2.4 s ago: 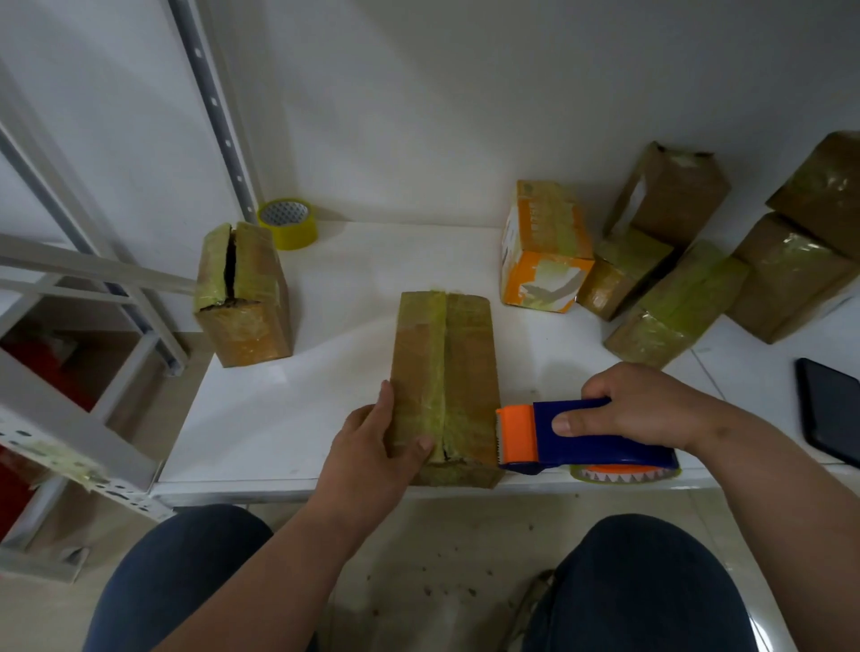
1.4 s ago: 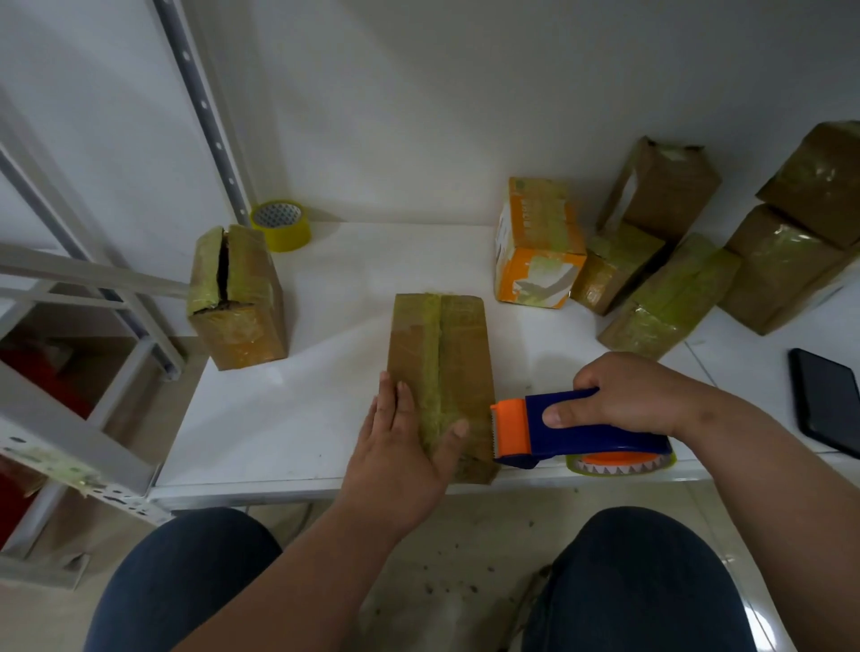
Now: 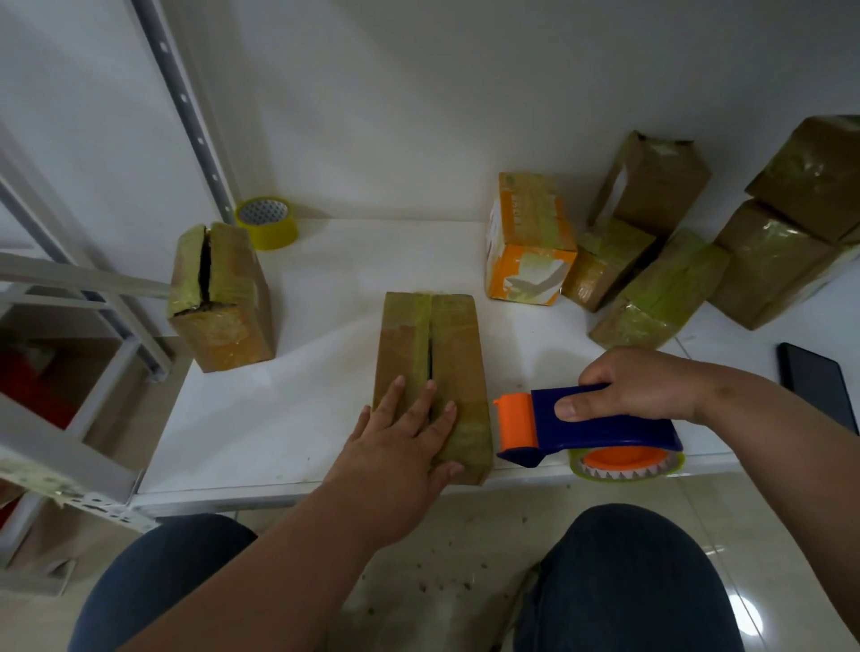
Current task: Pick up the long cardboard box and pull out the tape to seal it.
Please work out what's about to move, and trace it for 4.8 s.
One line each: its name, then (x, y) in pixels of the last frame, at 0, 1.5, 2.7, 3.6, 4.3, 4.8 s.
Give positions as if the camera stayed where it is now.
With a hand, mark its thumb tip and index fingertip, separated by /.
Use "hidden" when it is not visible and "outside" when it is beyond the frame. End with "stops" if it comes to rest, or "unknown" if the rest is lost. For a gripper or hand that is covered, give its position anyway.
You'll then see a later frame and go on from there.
blue and orange tape dispenser: (587, 428) (594, 472) (524, 494) (496, 517) (576, 410) (569, 416)
left hand: (461, 459)/(454, 395) (469, 470)/(451, 389) (441, 455)/(455, 450) (393, 459)/(417, 458) (348, 399)/(355, 395) (354, 422)/(359, 415)
right hand: (548, 403)/(579, 414) (533, 434)/(570, 448) (547, 485)/(552, 487) (491, 525)/(524, 509) (551, 385)/(574, 399) (544, 392)/(566, 402)

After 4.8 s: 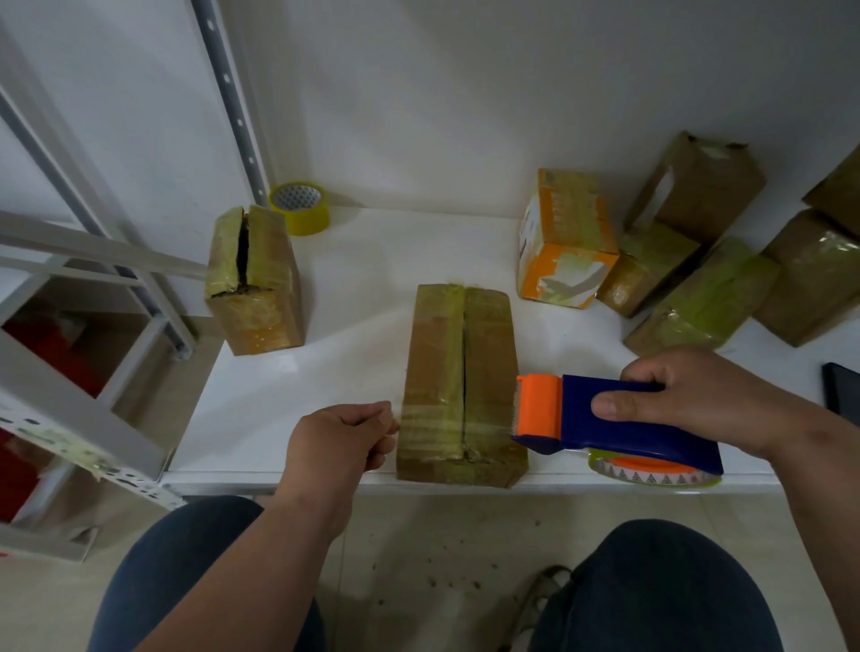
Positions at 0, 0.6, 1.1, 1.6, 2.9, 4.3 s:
long taped cardboard box: (462, 384) (462, 384) (471, 378) (476, 379) (478, 379) (482, 418)
blue and orange tape dispenser: (614, 426) (602, 433) (602, 434) (617, 432) (626, 489) (635, 431)
left hand: (385, 415)/(390, 409) (388, 430)/(354, 388) (506, 447)/(479, 372) (499, 445)/(501, 387) (517, 478)/(519, 402) (442, 479)/(458, 410)
right hand: (591, 400)/(609, 411) (565, 408)/(594, 416) (568, 412)/(592, 417) (599, 409)/(617, 419) (585, 444)/(592, 471) (632, 390)/(641, 433)

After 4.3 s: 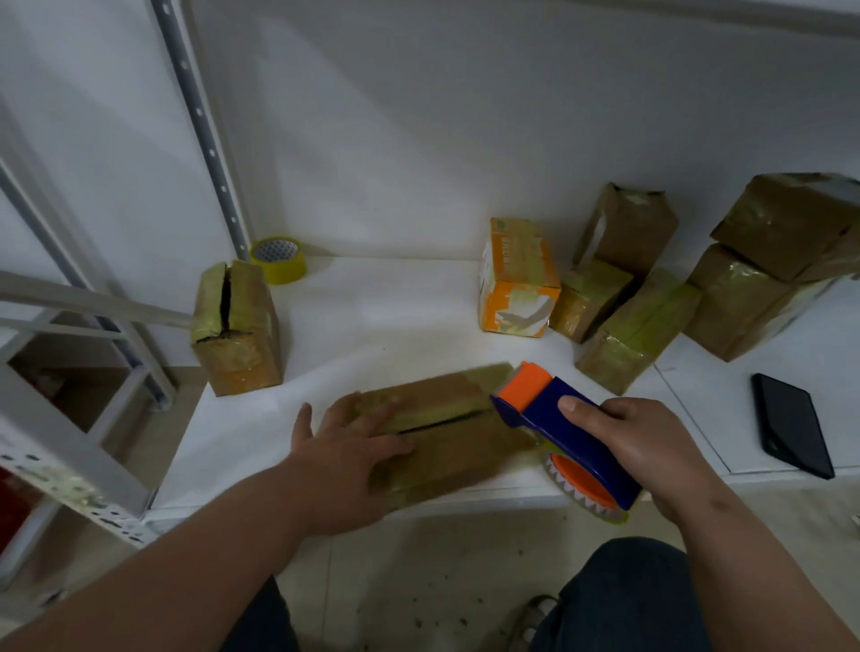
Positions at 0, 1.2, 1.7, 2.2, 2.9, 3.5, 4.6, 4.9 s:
blue and orange tape dispenser: (570, 437) (484, 450) (476, 461) (460, 416) (595, 406) (593, 423) (595, 421) (641, 416)
left hand: (408, 494)/(422, 431) (394, 409)/(417, 419) (390, 462)/(409, 434) (346, 399)/(373, 380) (312, 398)/(330, 392) (349, 404)/(334, 391) (457, 490)/(457, 378) (456, 488)/(457, 378)
right hand: (564, 400)/(577, 438) (499, 435)/(508, 456) (465, 451)/(491, 450) (442, 416)/(485, 414) (557, 382)/(589, 405) (556, 407)/(589, 416) (563, 412)/(590, 415) (609, 401)/(625, 413)

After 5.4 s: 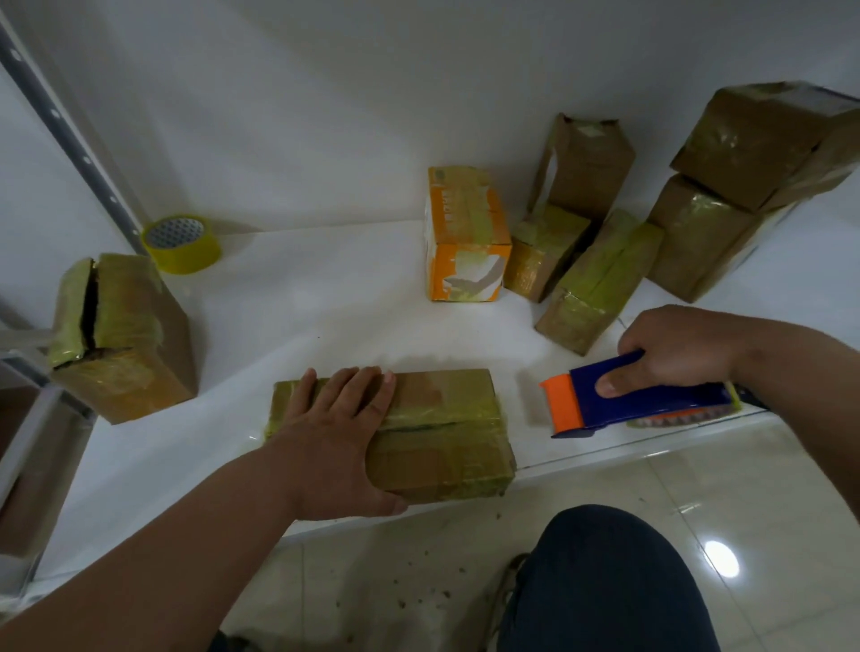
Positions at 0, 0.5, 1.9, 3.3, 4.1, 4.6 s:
long taped cardboard box: (395, 436) (394, 435) (324, 447) (319, 458) (331, 416) (344, 404)
blue and orange tape dispenser: (637, 394) (565, 415) (526, 437) (575, 423) (541, 413) (534, 418)
left hand: (412, 496)/(392, 364) (421, 495)/(390, 362) (432, 509)/(418, 374) (406, 530)/(434, 397) (442, 480)/(417, 428) (407, 480)/(419, 400)
right hand: (588, 386)/(633, 387) (514, 409)/(563, 391) (473, 425)/(528, 421) (519, 385)/(557, 398) (515, 376)/(536, 397) (510, 380)/(529, 402)

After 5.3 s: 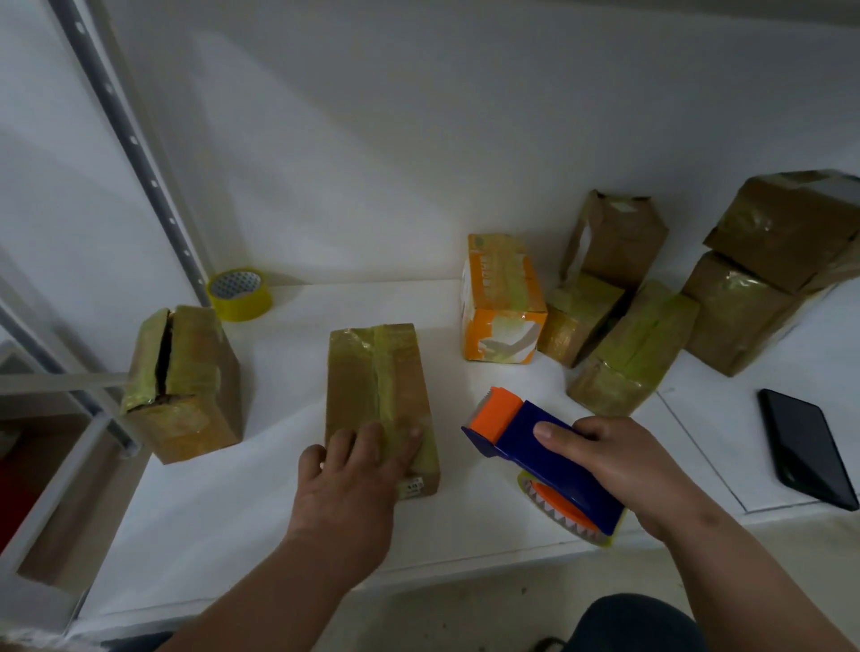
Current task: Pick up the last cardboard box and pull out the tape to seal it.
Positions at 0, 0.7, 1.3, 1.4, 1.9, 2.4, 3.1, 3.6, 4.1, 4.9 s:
long taped cardboard box: (380, 407) (413, 338) stops
blue and orange tape dispenser: (548, 462) (515, 419) (475, 469) (475, 471) (517, 514) (499, 564) (418, 633) (484, 458) (483, 414) (497, 435)
small narrow cardboard box: (183, 384) (183, 384) (219, 392) (252, 408) (384, 521) (317, 561) (317, 561) (317, 561) (317, 561) (330, 563)
left hand: (387, 522)/(415, 434) (369, 347)/(339, 282) (248, 408)/(206, 353) (272, 440)/(239, 356) (363, 580)/(344, 438) (367, 474)/(369, 425) (294, 540)/(300, 572) (221, 499)/(210, 529) (278, 509)/(276, 529) (394, 516)/(321, 400)
right hand: (533, 428)/(547, 453) (510, 387)/(522, 421) (468, 428)/(494, 472) (467, 431)/(494, 475) (496, 483)/(532, 509) (504, 572)/(539, 559) (404, 643)/(451, 604) (432, 444)/(490, 444) (421, 391)/(478, 398) (435, 433)/(493, 421)

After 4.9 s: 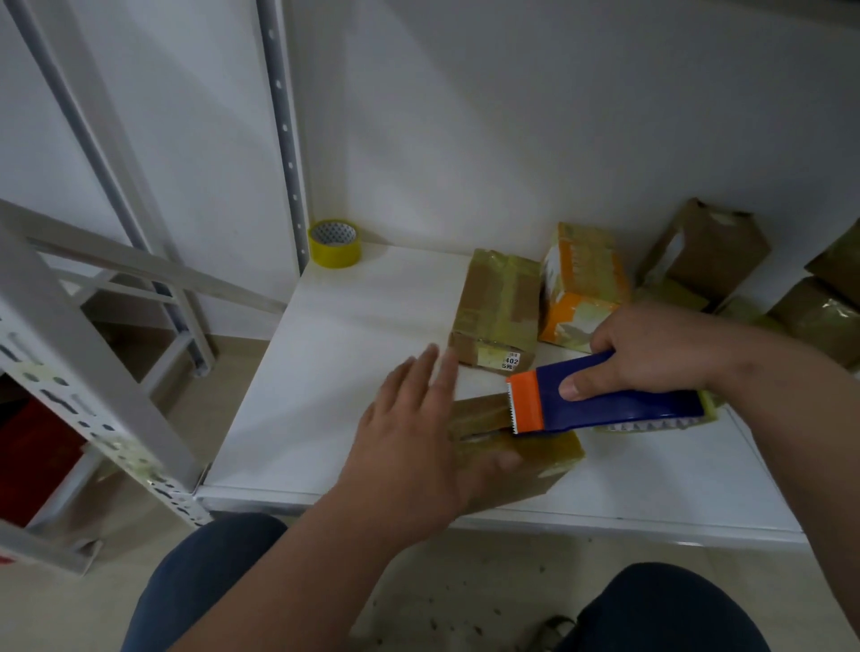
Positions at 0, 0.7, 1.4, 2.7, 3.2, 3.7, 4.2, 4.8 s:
blue and orange tape dispenser: (607, 398) (660, 398) (646, 415) (644, 476) (657, 421) (666, 466) (656, 481) (668, 476)
small narrow cardboard box: (500, 454) (496, 449) (509, 453) (478, 451) (474, 432) (486, 444) (490, 457) (490, 457)
left hand: (512, 446)/(452, 338) (486, 479)/(474, 372) (495, 488)/(492, 373) (547, 495)/(540, 387) (503, 498)/(555, 419) (515, 518)/(549, 449) (522, 450)/(542, 459) (447, 429)/(454, 443)
right hand: (549, 385)/(602, 386) (629, 369)/(644, 389) (602, 404)/(642, 404) (595, 426)/(616, 449) (636, 385)/(641, 406) (681, 449)/(651, 454) (698, 473)/(647, 470) (651, 458)/(662, 468)

